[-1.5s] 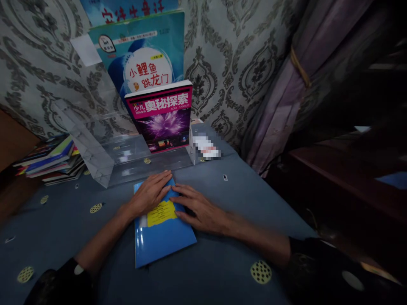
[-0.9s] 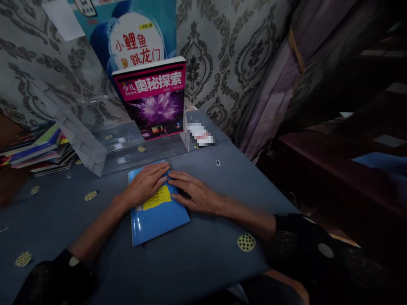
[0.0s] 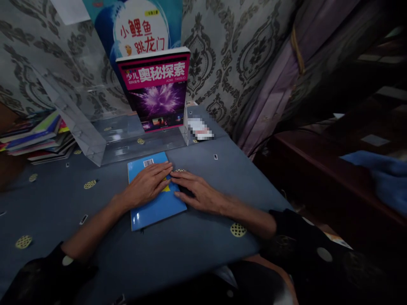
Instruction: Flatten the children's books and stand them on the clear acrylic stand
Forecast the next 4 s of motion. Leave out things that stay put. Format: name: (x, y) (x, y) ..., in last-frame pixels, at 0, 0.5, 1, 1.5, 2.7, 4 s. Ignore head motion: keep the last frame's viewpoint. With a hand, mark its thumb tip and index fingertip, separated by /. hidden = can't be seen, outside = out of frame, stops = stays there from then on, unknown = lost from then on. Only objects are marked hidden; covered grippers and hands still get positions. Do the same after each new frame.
blue book with yellow heart cover: (156, 190) (156, 190) (156, 190) (156, 190) (156, 190) (147, 184)
left hand: (169, 182)/(175, 169) (173, 196)/(179, 180) (179, 223)/(186, 201) (174, 245)/(177, 217) (144, 249)/(148, 221) unknown
right hand: (173, 194)/(167, 181) (179, 206)/(169, 194) (192, 231)/(178, 214) (195, 233)/(180, 219) (144, 170)/(140, 161) (208, 189)/(178, 166)

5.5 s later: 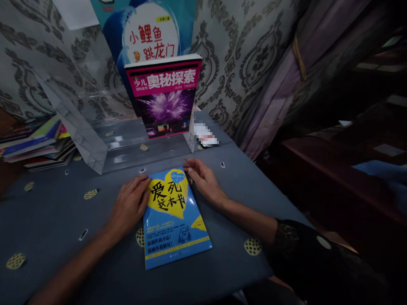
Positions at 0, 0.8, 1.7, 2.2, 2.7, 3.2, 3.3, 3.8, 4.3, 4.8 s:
left hand: (149, 190)/(153, 180) (180, 180)/(187, 172) (180, 185)/(190, 177) (183, 191)/(192, 182) (187, 209)/(197, 198) (194, 238)/(204, 223) (195, 247)/(207, 231) (199, 280)/(213, 252) (169, 301)/(176, 269) outside/(158, 294)
right hand: (187, 168)/(183, 162) (188, 166)/(184, 161) (189, 171)/(187, 170) (192, 176)/(190, 175) (200, 189)/(195, 189) (211, 221)/(202, 217) (214, 229)/(204, 224) (224, 255)/(210, 243) (217, 252)/(206, 245) outside/(120, 285)

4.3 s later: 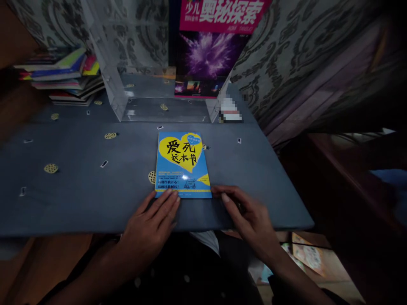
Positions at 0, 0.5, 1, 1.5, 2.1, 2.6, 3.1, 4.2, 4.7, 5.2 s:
blue book with yellow heart cover: (182, 164) (182, 164) (182, 164) (182, 164) (182, 164) (180, 167) (189, 154) (193, 113) outside outside
left hand: (172, 219)/(182, 202) (154, 221)/(164, 213) (156, 211)/(165, 201) (158, 205)/(167, 200) (172, 162)/(166, 144) (166, 134)/(165, 139) (176, 112)/(188, 123) (144, 47)/(156, 66) unknown
right hand: (222, 196)/(211, 191) (155, 229)/(140, 197) (157, 166)/(147, 152) (171, 144)/(173, 131) (179, 173)/(183, 152) (184, 172)/(186, 151) (196, 156)/(210, 131) unknown

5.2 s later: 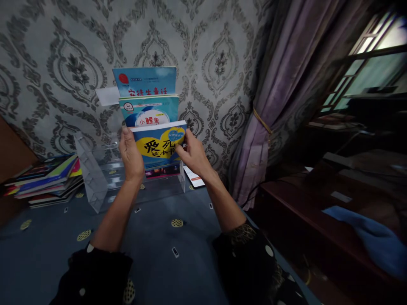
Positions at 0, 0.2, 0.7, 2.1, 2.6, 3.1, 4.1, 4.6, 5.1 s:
left hand: (122, 128)/(137, 126) (124, 128)/(136, 126) (138, 143)/(134, 129) (143, 149)/(136, 134) (143, 149)/(136, 134) (143, 150)/(137, 133) (137, 163)/(142, 162) (141, 171)/(144, 170) (135, 166)/(140, 165)

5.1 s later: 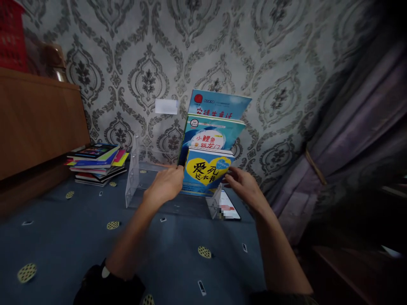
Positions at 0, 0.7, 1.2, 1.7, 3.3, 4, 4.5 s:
black book with colorful pictures: (93, 152) (93, 152) (96, 148) (99, 149) (77, 248) (156, 280) (160, 277)
left hand: (179, 176)/(181, 176) (117, 147)/(118, 147) (98, 159)/(94, 154) (92, 159)/(93, 158) (99, 216)/(101, 203) (140, 230)/(143, 217) (139, 218)/(140, 216)
right hand: (222, 175)/(217, 169) (243, 164)/(237, 156) (242, 164)/(238, 156) (240, 165)/(237, 157) (233, 179)/(224, 172) (141, 260)/(138, 242) (120, 270)/(130, 234)

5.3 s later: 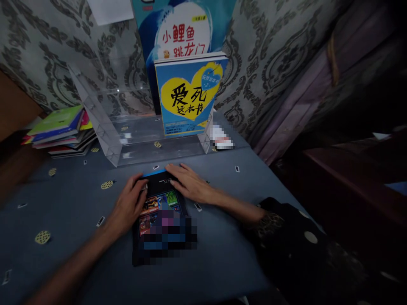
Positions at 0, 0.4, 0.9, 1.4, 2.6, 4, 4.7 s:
black book with colorful pictures: (162, 214) (162, 214) (162, 214) (162, 214) (162, 214) (156, 217) (188, 275)
left hand: (146, 189)/(150, 182) (157, 191)/(161, 179) (167, 184)/(175, 173) (170, 191)/(181, 183) (181, 254)/(197, 243) (148, 184)/(156, 171) (164, 223)/(175, 206)
right hand: (170, 182)/(162, 168) (173, 169)/(166, 160) (173, 166)/(165, 161) (172, 167)/(165, 162) (172, 171)/(165, 166) (151, 287)/(135, 250) outside/(197, 298)

